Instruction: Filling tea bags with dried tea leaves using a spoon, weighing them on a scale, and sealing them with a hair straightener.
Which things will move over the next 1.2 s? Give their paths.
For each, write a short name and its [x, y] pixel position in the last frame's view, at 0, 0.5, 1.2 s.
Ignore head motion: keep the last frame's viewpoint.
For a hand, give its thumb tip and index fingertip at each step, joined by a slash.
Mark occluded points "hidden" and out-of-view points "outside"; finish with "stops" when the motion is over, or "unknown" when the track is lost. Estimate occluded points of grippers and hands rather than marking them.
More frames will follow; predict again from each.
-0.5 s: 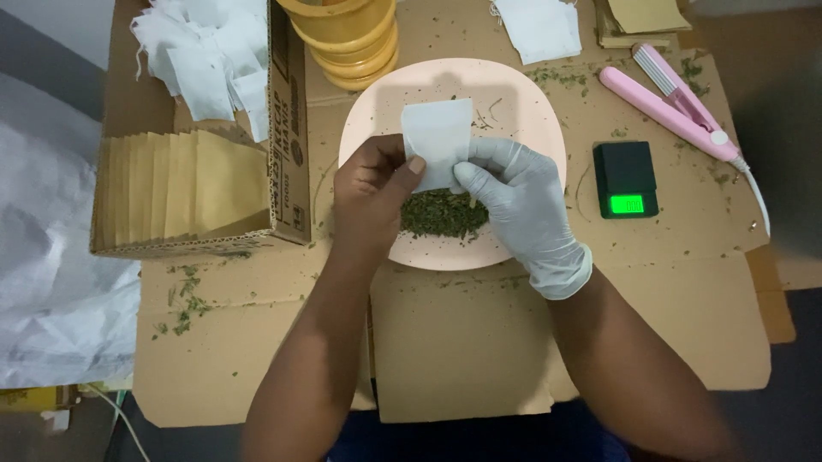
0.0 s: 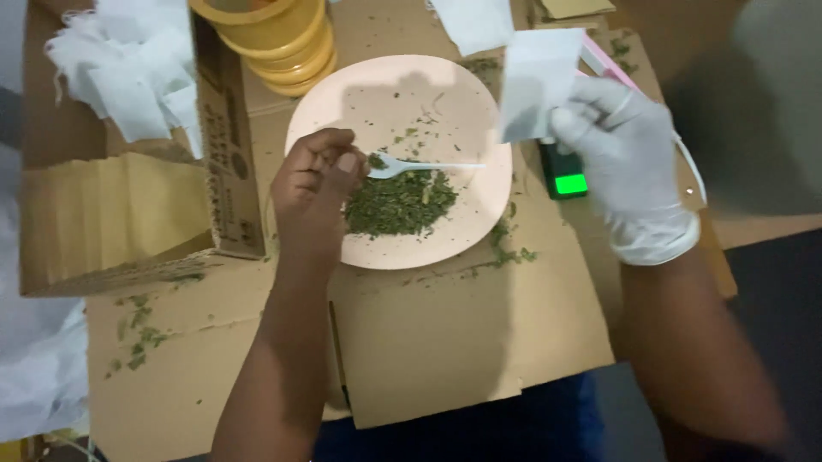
white filled tea bag: [538, 85] [601, 114] [591, 121]
right hand: [552, 115]/[549, 88] [617, 136]/[609, 120] [610, 139]/[602, 131]

